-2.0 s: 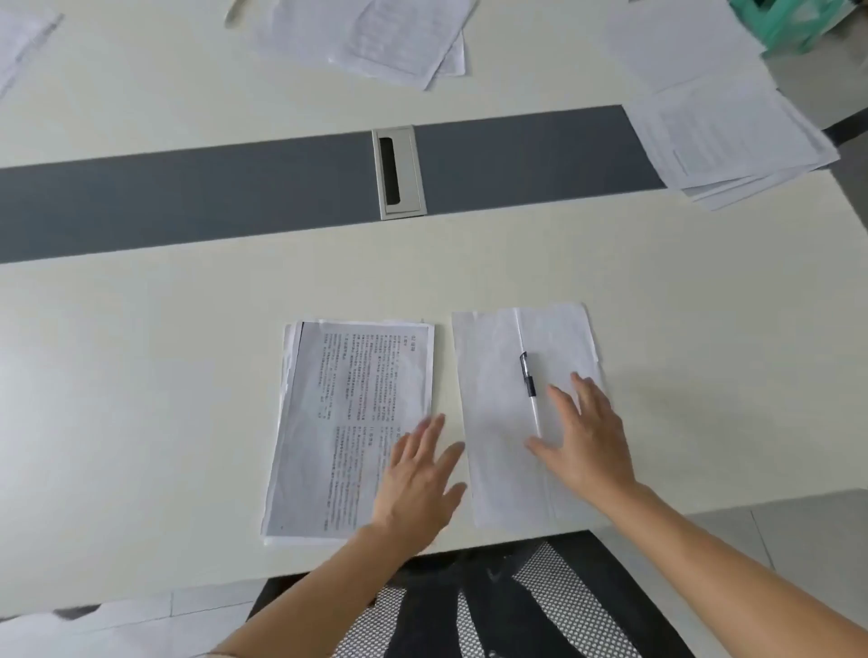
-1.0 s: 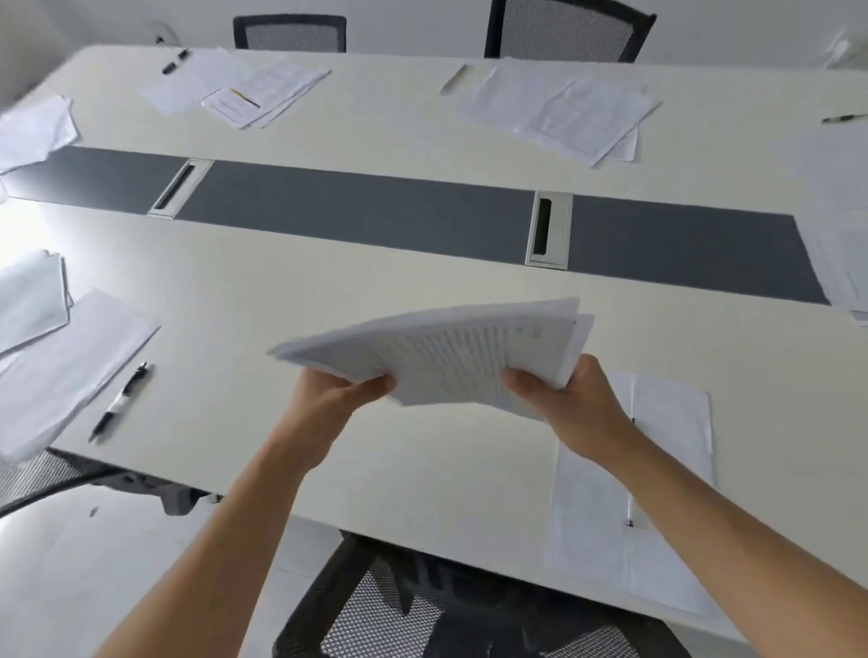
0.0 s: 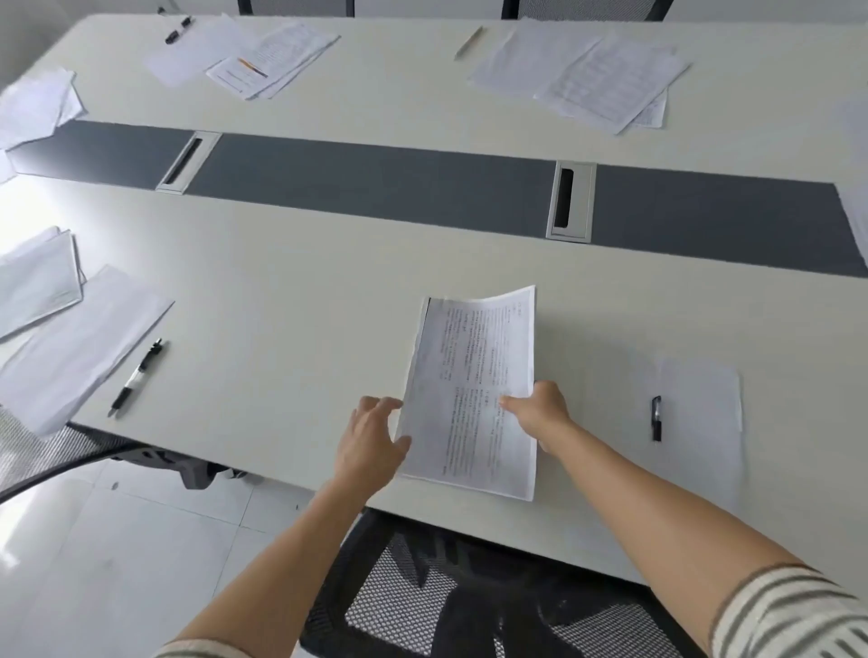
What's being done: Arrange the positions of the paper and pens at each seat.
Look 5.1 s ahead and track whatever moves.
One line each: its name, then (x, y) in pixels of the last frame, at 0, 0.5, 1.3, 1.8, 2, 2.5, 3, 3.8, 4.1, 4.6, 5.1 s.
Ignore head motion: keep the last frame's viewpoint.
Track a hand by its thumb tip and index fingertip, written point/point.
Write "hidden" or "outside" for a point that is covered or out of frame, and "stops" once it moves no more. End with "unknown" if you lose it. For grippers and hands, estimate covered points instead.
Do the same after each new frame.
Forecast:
creased blank white sheet: (667, 434) (667, 434) (628, 425) (628, 428) (628, 428) (628, 428) (628, 428) hidden hidden hidden hidden
slim white pen with black cap: (656, 429) (656, 429) (656, 429) (617, 412) (617, 422) (617, 422) (617, 422) hidden hidden hidden hidden
left hand: (409, 433)/(398, 396) (440, 480)/(449, 425) (437, 475)/(446, 424) (437, 478)/(446, 426) (435, 475)/(445, 426) (419, 561)/(424, 545) outside outside outside outside outside
right hand: (497, 400)/(507, 397) (608, 499)/(630, 434) (605, 454)/(629, 423) (613, 454)/(634, 440) (627, 469)/(655, 452) (630, 602)/(628, 594) outside outside outside outside outside

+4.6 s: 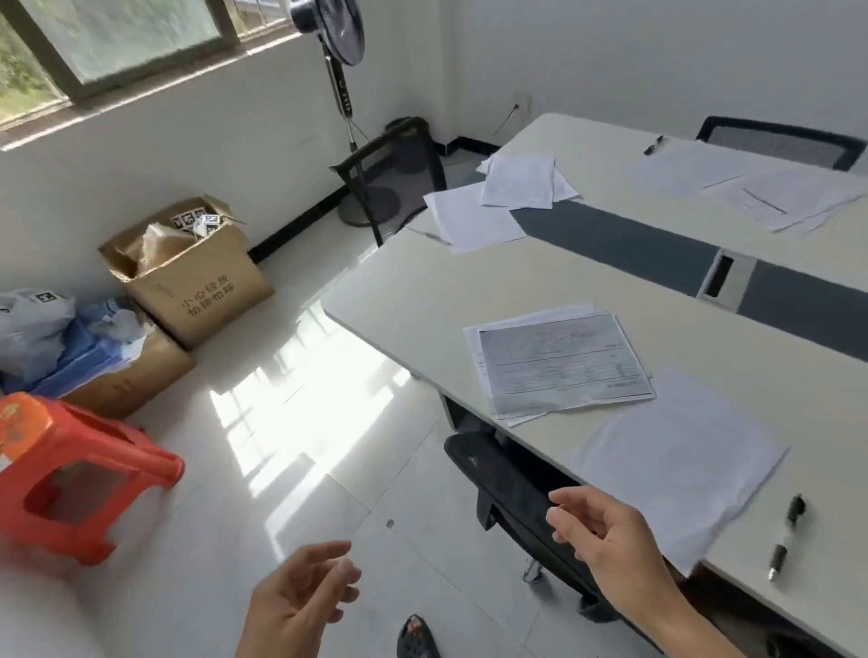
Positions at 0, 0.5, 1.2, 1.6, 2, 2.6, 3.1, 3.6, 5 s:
stack of printed forms: (560, 362) (560, 362) (554, 362) (543, 361) (581, 262) (571, 305) (546, 352) (556, 361) (556, 361)
blank white sheet: (682, 465) (682, 465) (682, 465) (682, 465) (682, 465) (682, 465) (682, 465) (677, 457) (668, 424)
black and white pen: (787, 537) (787, 537) (787, 537) (787, 537) (787, 537) (787, 537) (787, 537) (787, 537) (688, 408)
left hand: (347, 574)/(354, 560) (481, 375)/(479, 373) (504, 359)/(520, 345) (487, 368)/(506, 356) (545, 238)/(552, 223) (535, 300)/(542, 280) (494, 325)/(493, 312) (504, 386)/(525, 355) (516, 398)/(530, 363)
right hand: (551, 519)/(548, 506) (587, 431)/(588, 421) (586, 376)/(584, 388) (571, 352)/(577, 351) (606, 266)/(612, 247) (576, 329)/(584, 313) (564, 364)/(571, 370) (620, 457)/(666, 443) (679, 431)/(685, 431)

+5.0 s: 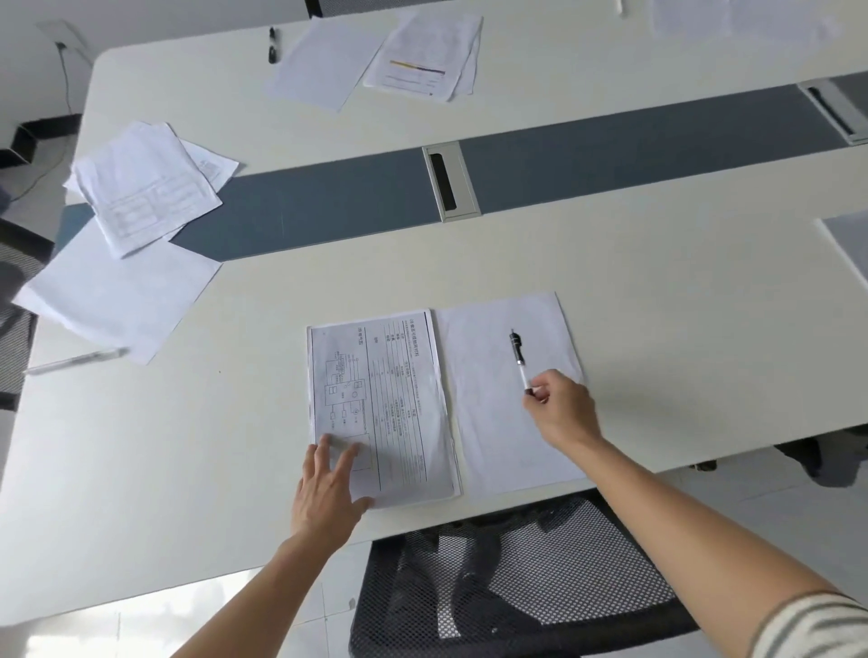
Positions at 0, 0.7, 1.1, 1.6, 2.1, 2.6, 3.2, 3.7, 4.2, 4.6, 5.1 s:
black and white pen: (522, 369) (507, 379) (511, 386) stops
left hand: (374, 493)/(356, 437) (340, 465)/(332, 452) outside outside outside outside outside outside outside outside (79, 147)/(111, 145)
right hand: (530, 395)/(532, 386) (498, 417)/(501, 407) (353, 597)/(354, 593) outside outside outside outside outside outside outside (30, 188)/(38, 195)

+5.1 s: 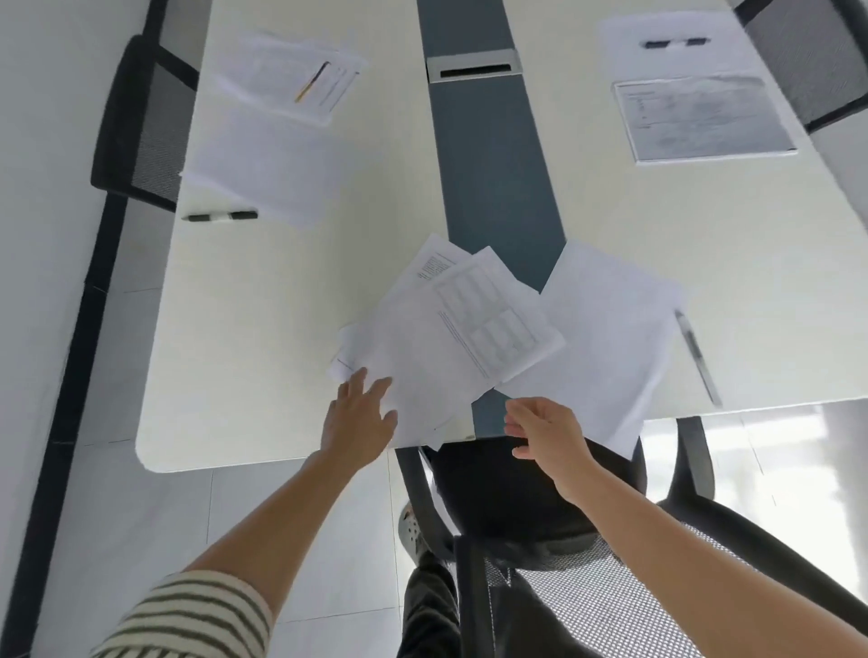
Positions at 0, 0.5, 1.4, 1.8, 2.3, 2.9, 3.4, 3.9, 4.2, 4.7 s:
blank white sheet: (597, 346) (597, 346) (597, 346) (597, 346) (589, 338) (564, 331) (577, 324) stops
translucent grey pen: (698, 357) (698, 357) (698, 357) (698, 357) (698, 357) (698, 357) (695, 348) (569, 308) (569, 317) (569, 317)
paper stack with printed grey boxes: (448, 339) (417, 366) (409, 295) (421, 331) (440, 334) stops
left hand: (394, 407)/(386, 375) (375, 459)/(371, 417) (344, 317)/(343, 303) (321, 370)/(301, 346) (396, 419)/(389, 371) (421, 409)/(410, 366) (433, 407)/(415, 363) (437, 409)/(421, 368) stops
right hand: (509, 403)/(505, 409) (443, 356)/(452, 353) (427, 314)/(436, 286) (448, 338)/(454, 330) (544, 371)/(584, 343) (547, 375)/(567, 328) (677, 356)/(700, 342) (577, 334)/(579, 326) (569, 341)/(586, 327) (573, 352)/(594, 335)

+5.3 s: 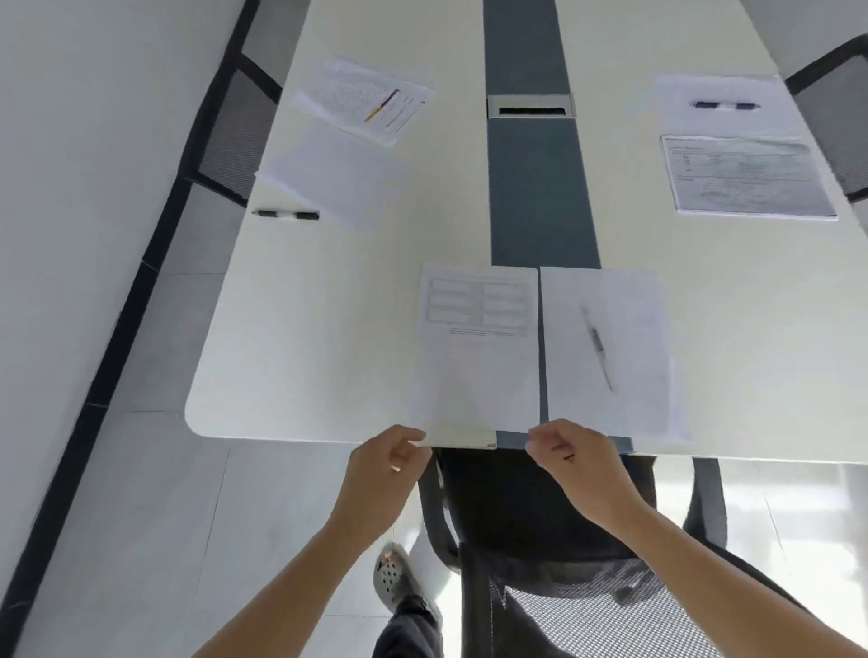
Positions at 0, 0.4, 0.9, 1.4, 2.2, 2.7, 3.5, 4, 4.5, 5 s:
paper stack with red-yellow stripe: (364, 99) (364, 99) (364, 99) (364, 99) (364, 99) (364, 99) (364, 99) (357, 103) (346, 87) outside
left hand: (426, 449)/(428, 439) outside outside outside outside (38, 29)/(40, 25) (239, 6)/(243, 11) (305, 70)/(332, 74) (305, 50)/(332, 51) outside
right hand: (530, 445)/(528, 440) (306, 558)/(301, 549) (13, 558)/(5, 549) outside (38, 141)/(31, 133) (135, 37)/(132, 33) (236, 63)/(243, 69) (301, 81)/(302, 97) (332, 65)/(341, 70) outside

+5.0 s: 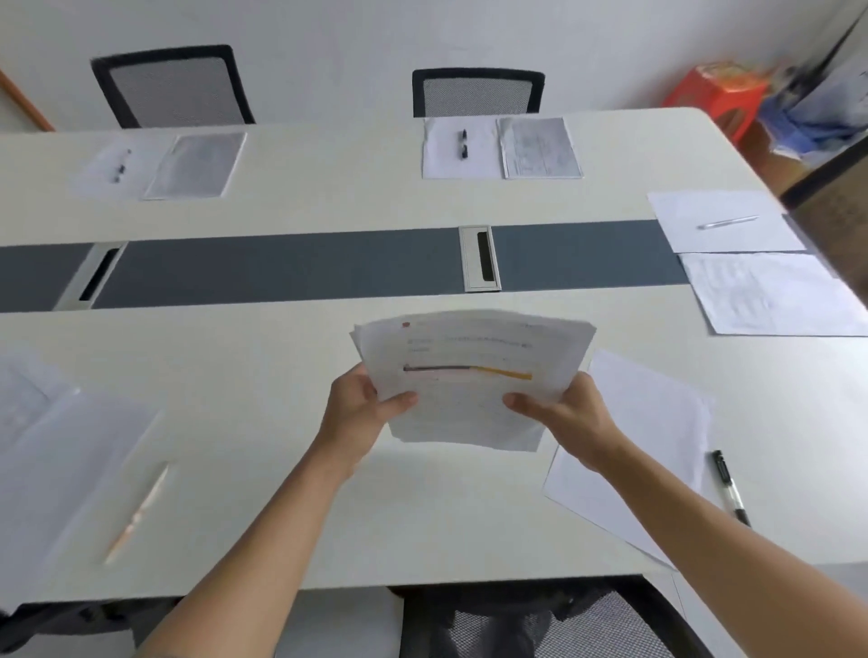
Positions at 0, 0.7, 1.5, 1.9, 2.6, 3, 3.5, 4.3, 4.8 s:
paper stack with red-yellow stripe: (471, 377) (465, 441) (465, 446) (465, 446) (465, 446) (465, 446) (465, 446) (475, 446) (477, 461)
blank white sheet: (640, 441) (640, 441) (601, 446) (596, 443) (600, 449) (600, 449) (608, 446) (602, 445) (610, 460)
black and white pen: (731, 490) (731, 490) (731, 490) (731, 490) (695, 459) (594, 437) (608, 438) stops
left hand: (414, 401)/(409, 369) (381, 486)/(372, 460) (457, 533)/(444, 479) (457, 531)/(444, 477) (493, 518)/(478, 470) (493, 517)/(478, 469) (494, 514)/(479, 469) (497, 513)/(483, 470) (444, 574)/(449, 564)
right hand: (507, 399)/(508, 372) (505, 438)/(493, 435) (588, 507)/(599, 456) (591, 509)/(597, 454) (698, 486)/(702, 477) (605, 459)/(607, 449) (602, 471)/(622, 445) (593, 471)/(616, 445) (603, 543)/(603, 528)

